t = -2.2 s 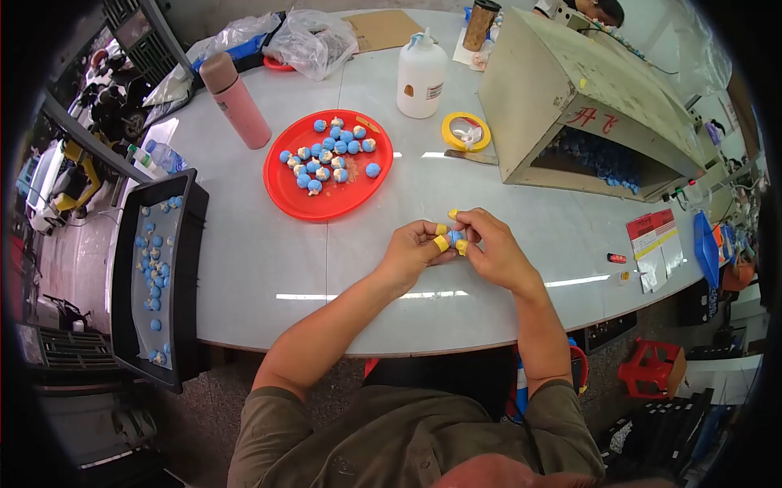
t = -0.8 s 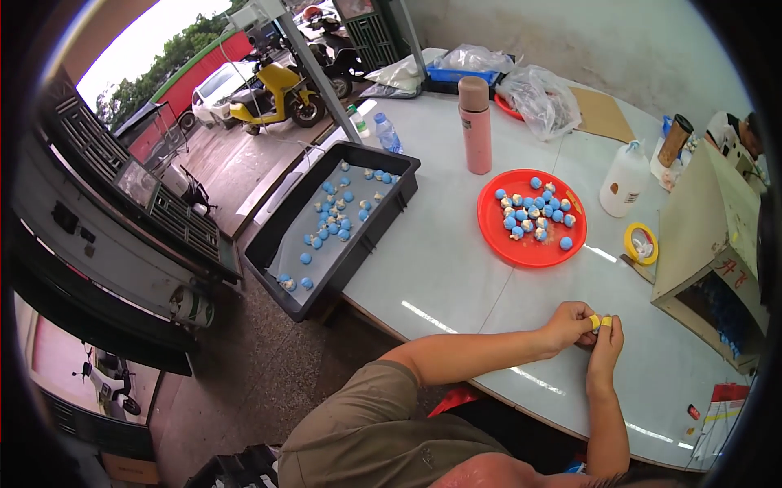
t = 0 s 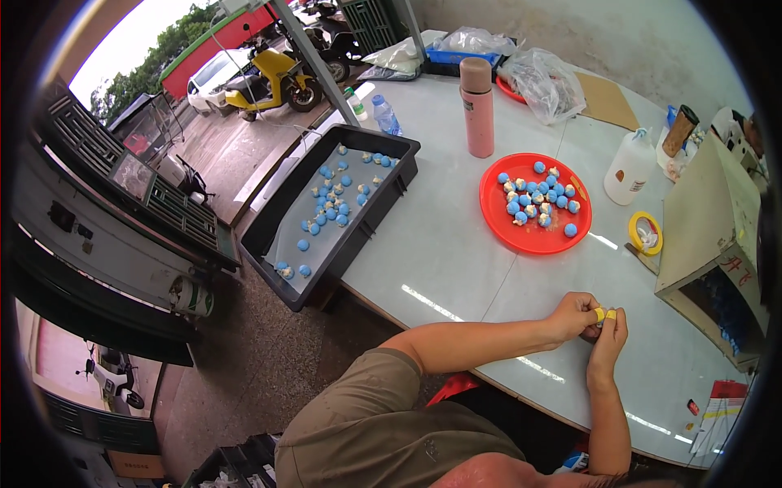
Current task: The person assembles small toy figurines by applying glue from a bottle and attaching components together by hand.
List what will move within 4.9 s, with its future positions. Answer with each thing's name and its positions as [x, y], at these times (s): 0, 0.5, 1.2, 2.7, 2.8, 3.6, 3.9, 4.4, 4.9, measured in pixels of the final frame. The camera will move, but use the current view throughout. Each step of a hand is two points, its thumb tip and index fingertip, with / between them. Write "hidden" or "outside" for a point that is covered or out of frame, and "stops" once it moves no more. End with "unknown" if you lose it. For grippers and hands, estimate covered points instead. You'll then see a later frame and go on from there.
left hand: [606, 309]/[601, 314] [607, 309]/[603, 315] [609, 307]/[604, 314] [590, 303]/[595, 301] [590, 304]/[595, 301] [586, 312]/[593, 307] stops
right hand: [612, 310]/[607, 323] [613, 311]/[607, 324] [615, 310]/[608, 322] [602, 311]/[602, 306] [603, 312]/[602, 306] [600, 323]/[599, 314] stops

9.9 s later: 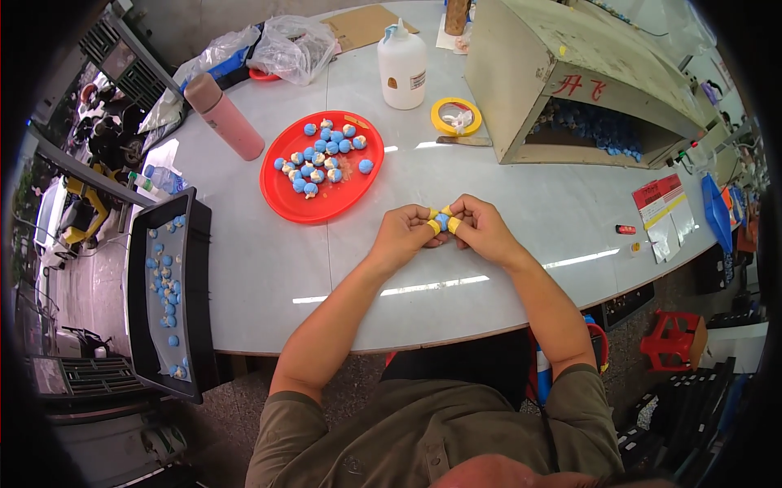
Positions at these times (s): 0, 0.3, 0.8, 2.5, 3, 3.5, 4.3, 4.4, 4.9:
blue and white toy figurine: [442, 221] [441, 225] [441, 224] [367, 154] stops
blue and white toy figurine: hidden hidden hidden hidden [534, 163] [457, 240] [438, 227] [436, 228] [442, 237]
small glue squeeze bottle: [635, 246] [635, 246] [635, 246] [635, 246] [635, 246] [635, 246] [562, 211] [512, 204] [482, 234]
left hand: [437, 222]/[441, 218] [439, 227]/[440, 222] [438, 229]/[439, 221] [383, 195]/[406, 194] [426, 209]/[433, 206] [454, 239]/[453, 229] [437, 226]/[441, 218] [434, 226]/[439, 218] [443, 237]/[444, 229]
right hand: [453, 223]/[449, 218] [456, 230]/[450, 223] [454, 229]/[449, 223] [540, 132]/[541, 115] [534, 173]/[535, 160] [471, 255]/[460, 237] [560, 216]/[567, 204] [508, 214]/[513, 194] [473, 235]/[474, 221]

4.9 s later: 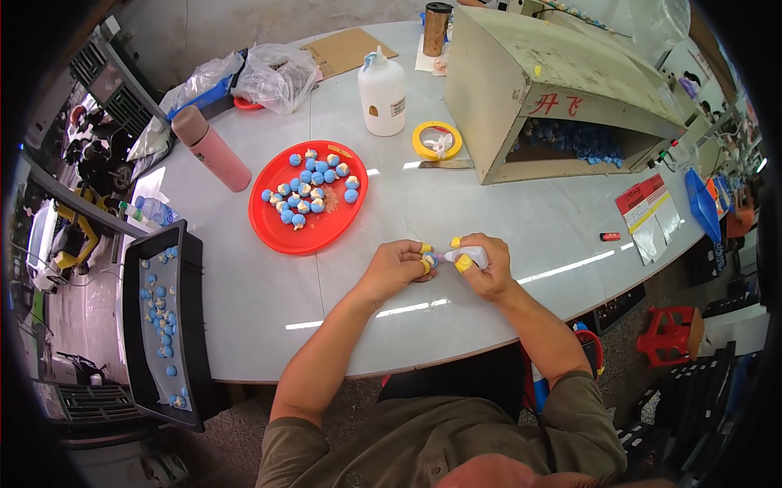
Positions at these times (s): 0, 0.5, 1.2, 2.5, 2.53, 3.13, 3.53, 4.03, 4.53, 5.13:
blue and white toy figurine: [430, 260] [433, 263] [429, 258] [429, 258] [429, 258] [424, 253] [425, 250] [433, 254] [428, 255] [422, 243]
small glue squeeze bottle: [469, 256] [462, 259] [460, 267] [461, 269] [461, 269] [483, 240] [592, 234] [619, 250] stops
left hand: [431, 260]/[432, 253] [434, 265]/[436, 255] [428, 258]/[431, 250] [428, 258]/[431, 251] [428, 258]/[431, 251] [422, 251]/[426, 244] [426, 254]/[425, 241] [432, 260]/[433, 247] [427, 258]/[427, 249] [426, 247]/[421, 238]
right hand: [460, 257]/[461, 243] [454, 261]/[457, 248] [448, 270]/[454, 257] [449, 270]/[456, 260] [449, 270]/[456, 260] [474, 248]/[480, 230] [582, 233]/[589, 228] [631, 255]/[646, 259] [542, 158]/[546, 149] [504, 186]/[501, 177]

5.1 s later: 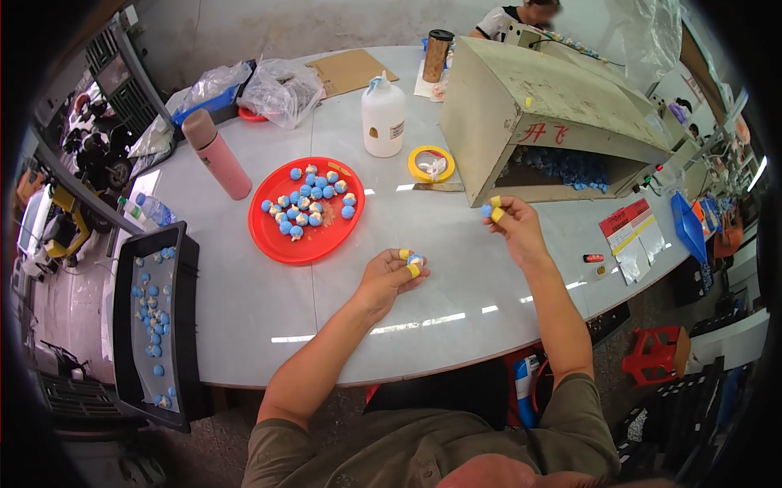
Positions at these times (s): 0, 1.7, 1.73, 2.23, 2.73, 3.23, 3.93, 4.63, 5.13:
blue and white toy figurine: [415, 261] [424, 262] [425, 261] [426, 263] [430, 267] [425, 268] [422, 274] stops
small blue toy cap piece: [486, 210] [429, 259] [430, 258] [431, 260] [431, 265] hidden hidden hidden hidden
right hand: [495, 211]/[493, 201] [435, 267]/[434, 251] [435, 267]/[435, 251] [439, 267]/[438, 254] [441, 266]/[441, 259] [433, 260]/[435, 263] [426, 259]/[432, 271] stops

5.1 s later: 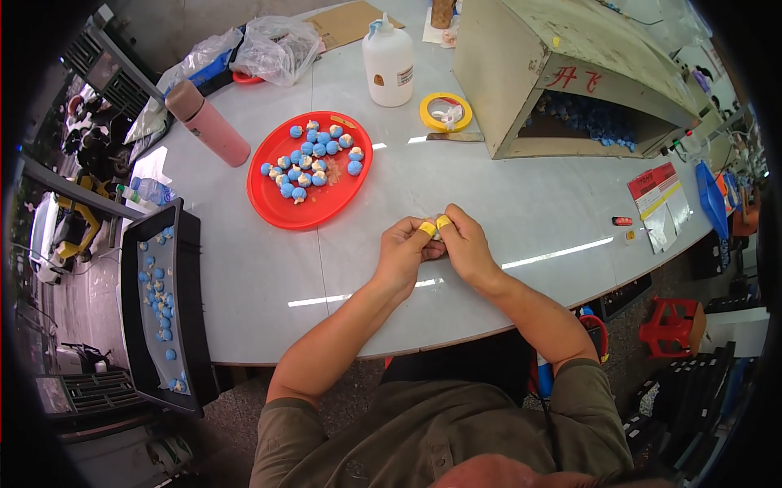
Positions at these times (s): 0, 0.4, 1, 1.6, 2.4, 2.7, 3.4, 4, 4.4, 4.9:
blue and white toy figurine: [436, 235] [436, 235] [437, 236] [435, 236] [435, 235] [436, 236] [422, 211] [435, 215] [436, 220] [434, 226]
small blue toy cap piece: hidden hidden hidden hidden hidden hidden [422, 208] [435, 214] [436, 218] [434, 225]
right hand: [444, 218]/[448, 230] [444, 218]/[448, 231] [444, 218]/[447, 230] [444, 218]/[447, 230] [444, 218]/[448, 230] [446, 221]/[449, 231] [442, 213]/[441, 210] [447, 213]/[440, 208] [448, 224]/[440, 216] [450, 228]/[440, 221]

